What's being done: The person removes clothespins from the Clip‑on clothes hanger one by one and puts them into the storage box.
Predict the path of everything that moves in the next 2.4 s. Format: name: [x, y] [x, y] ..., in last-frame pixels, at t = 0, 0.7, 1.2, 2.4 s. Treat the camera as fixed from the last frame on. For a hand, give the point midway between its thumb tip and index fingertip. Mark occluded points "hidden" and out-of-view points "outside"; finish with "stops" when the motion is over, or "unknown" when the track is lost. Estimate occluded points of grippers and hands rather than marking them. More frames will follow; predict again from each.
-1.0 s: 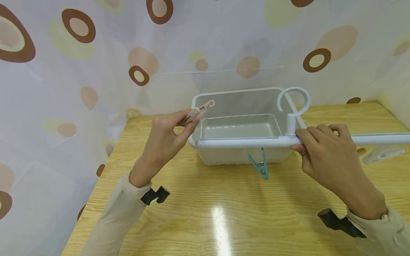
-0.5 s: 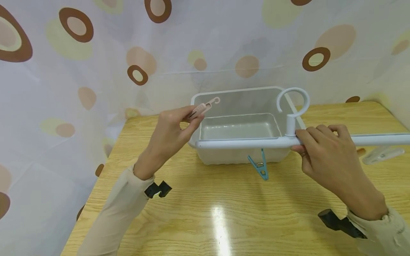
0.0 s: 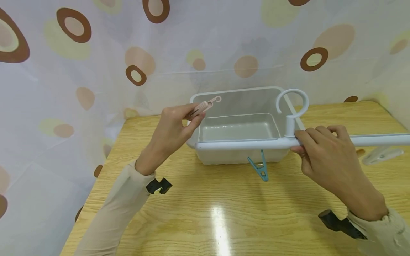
pale blue clip-on clothes hanger: [290, 142] [291, 143] [293, 144] [297, 148]
pink clothespin: [203, 107] [206, 105] [208, 106] [211, 115]
teal clothespin: [261, 169] [263, 171] [265, 171] [269, 175]
white clothespin: [381, 156] [382, 158] [384, 158] [390, 163]
left hand: [209, 114] [212, 112] [214, 113] [216, 121]
right hand: [297, 140] [298, 141] [301, 142] [305, 146]

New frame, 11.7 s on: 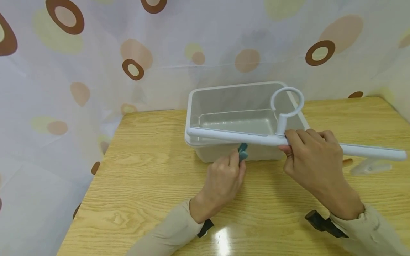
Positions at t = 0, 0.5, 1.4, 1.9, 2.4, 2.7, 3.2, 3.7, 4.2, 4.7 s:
pale blue clip-on clothes hanger: [281, 140] [289, 140] [286, 144] [289, 145] [283, 144] [282, 144] [287, 139] [289, 138] stops
teal clothespin: [243, 152] [243, 165] [242, 160] [241, 163] [238, 161] [237, 161] [232, 162] [224, 164] [224, 169] [227, 170]
white clothespin: [370, 167] [370, 142] [364, 149] [364, 150] [365, 148] [363, 148] [369, 147] [369, 147] [373, 150] [376, 152]
left hand: [243, 158] [253, 164] [248, 158] [247, 160] [242, 155] [245, 157] [238, 161] [231, 162] [230, 168] [232, 169]
right hand: [289, 138] [298, 139] [295, 141] [300, 144] [295, 141] [292, 141] [296, 138] stops

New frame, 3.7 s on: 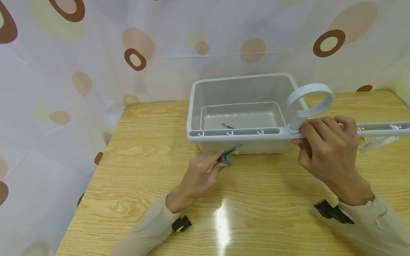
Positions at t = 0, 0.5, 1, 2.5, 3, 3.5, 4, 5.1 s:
teal clothespin: [226, 157] [226, 163] [228, 164] [210, 118] [211, 110] [212, 104] [214, 100] hidden
white clothespin: [378, 143] [381, 146] [385, 148] [385, 149] [386, 148] [386, 148] [384, 149] hidden
left hand: [233, 156] [232, 161] [234, 162] [217, 119] [219, 113] [220, 107] [222, 104] unknown

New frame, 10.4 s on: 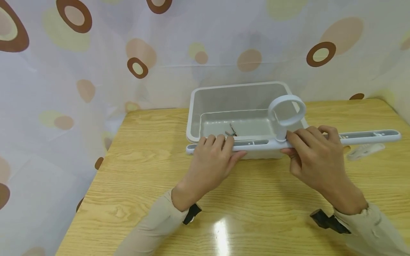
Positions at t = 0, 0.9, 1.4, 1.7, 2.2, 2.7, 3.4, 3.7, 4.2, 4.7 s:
pale blue clip-on clothes hanger: [281, 144] [274, 140] [271, 141] [266, 141] [263, 142] [263, 140] [263, 140] [262, 140] [261, 143] [259, 144]
white clothespin: [365, 151] [362, 147] [372, 149] [361, 152] [344, 155] [349, 154] [352, 154] [352, 154] [349, 158] [362, 162]
left hand: [239, 148] [227, 149] [223, 149] [220, 148] [218, 148] [216, 148] [216, 148] [215, 148] stops
right hand: [289, 139] [281, 139] [299, 139] [319, 138] [360, 136] [373, 136] [353, 149] [348, 151] [343, 154] [351, 156]

